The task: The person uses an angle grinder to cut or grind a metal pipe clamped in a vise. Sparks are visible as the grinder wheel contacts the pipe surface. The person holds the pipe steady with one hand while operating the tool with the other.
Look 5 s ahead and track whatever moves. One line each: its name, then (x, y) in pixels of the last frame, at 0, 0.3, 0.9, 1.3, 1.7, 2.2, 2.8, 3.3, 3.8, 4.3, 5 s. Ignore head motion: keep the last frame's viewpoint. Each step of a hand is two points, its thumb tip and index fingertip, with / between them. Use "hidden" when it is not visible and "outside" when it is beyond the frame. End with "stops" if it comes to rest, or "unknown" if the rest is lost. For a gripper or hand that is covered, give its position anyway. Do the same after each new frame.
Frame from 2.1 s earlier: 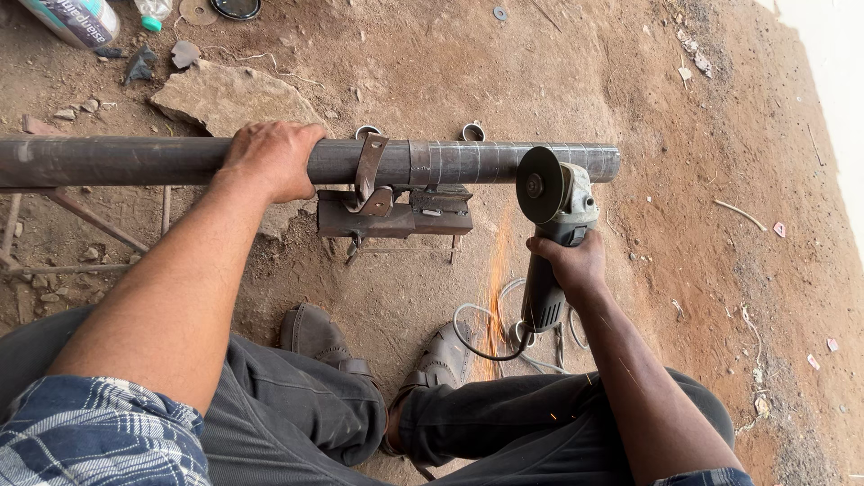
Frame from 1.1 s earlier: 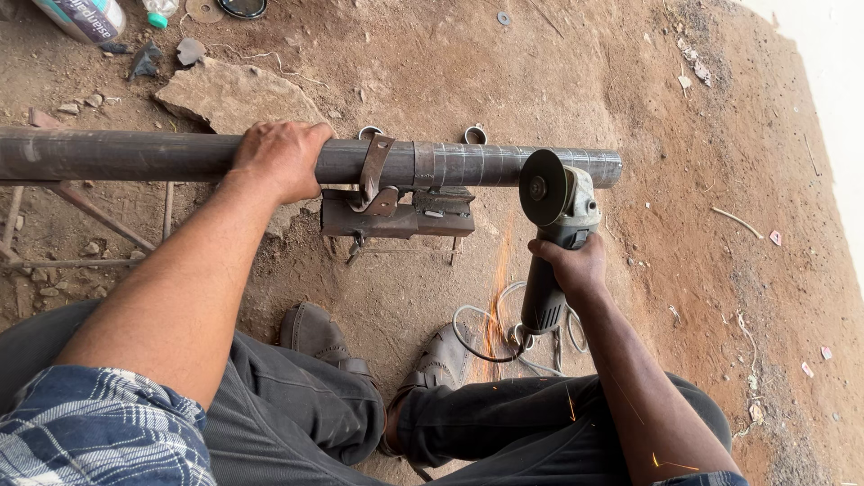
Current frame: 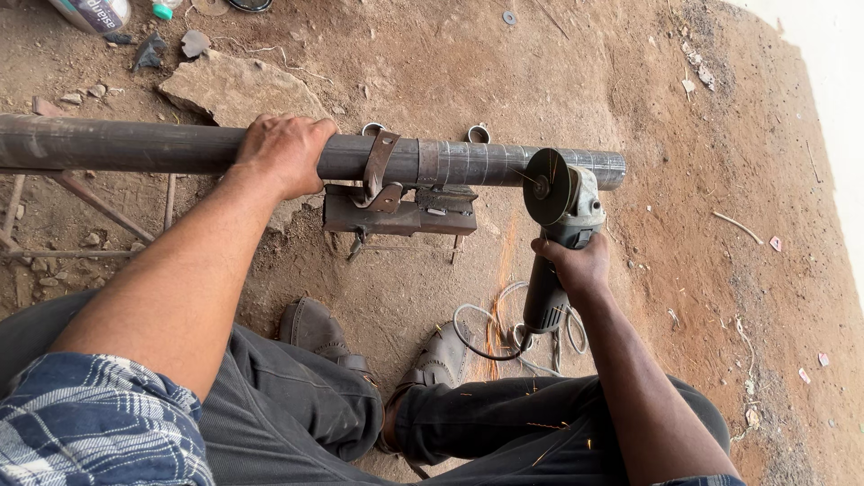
angle grinder: (560, 229) (562, 228) (562, 228) (564, 228) (564, 227) (564, 227) (565, 227) (566, 225) (579, 223) (584, 223) (587, 221)
left hand: (309, 179)/(321, 141) (308, 179)/(323, 139) (306, 168)/(326, 132) (308, 175)/(324, 140) (309, 173)/(325, 137) (311, 172)/(328, 138) (308, 156)/(327, 135) (313, 145)/(330, 126) (301, 156)/(335, 124) (269, 171)/(295, 127) (283, 189)/(297, 134)
right hand: (536, 251)/(551, 242) (537, 247)/(551, 238) (538, 248)/(551, 238) (539, 247)/(553, 237) (538, 247)/(553, 234) (539, 246)/(553, 235) (540, 245)/(557, 234) (540, 246)/(553, 236) (552, 239)/(564, 225) stops

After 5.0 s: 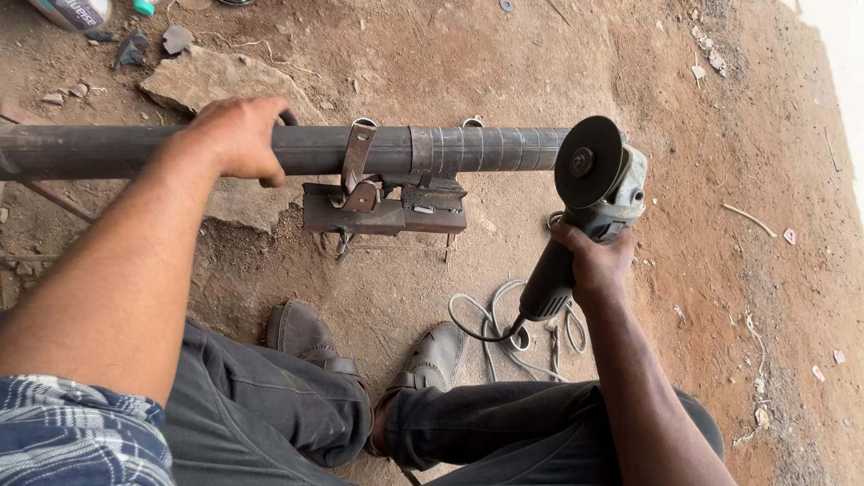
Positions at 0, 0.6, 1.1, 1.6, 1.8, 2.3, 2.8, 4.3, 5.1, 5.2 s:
angle grinder: (589, 216) (599, 220) (612, 217) (604, 215) (602, 215) (587, 227) (563, 231) stops
left hand: (274, 187)/(288, 130) (284, 188)/(303, 134) (278, 169)/(300, 114) (293, 183)/(315, 126) (295, 184)/(322, 131) (291, 188)/(299, 141) (293, 184)/(306, 133) (294, 185)/(309, 135) (292, 177)/(308, 138) (292, 176)/(306, 142)
right hand: (555, 230)/(571, 218) (564, 228)/(589, 212) (575, 230)/(605, 208) (570, 229)/(597, 203) (564, 229)/(585, 212) (558, 245)/(572, 233) (540, 248)/(551, 241) stops

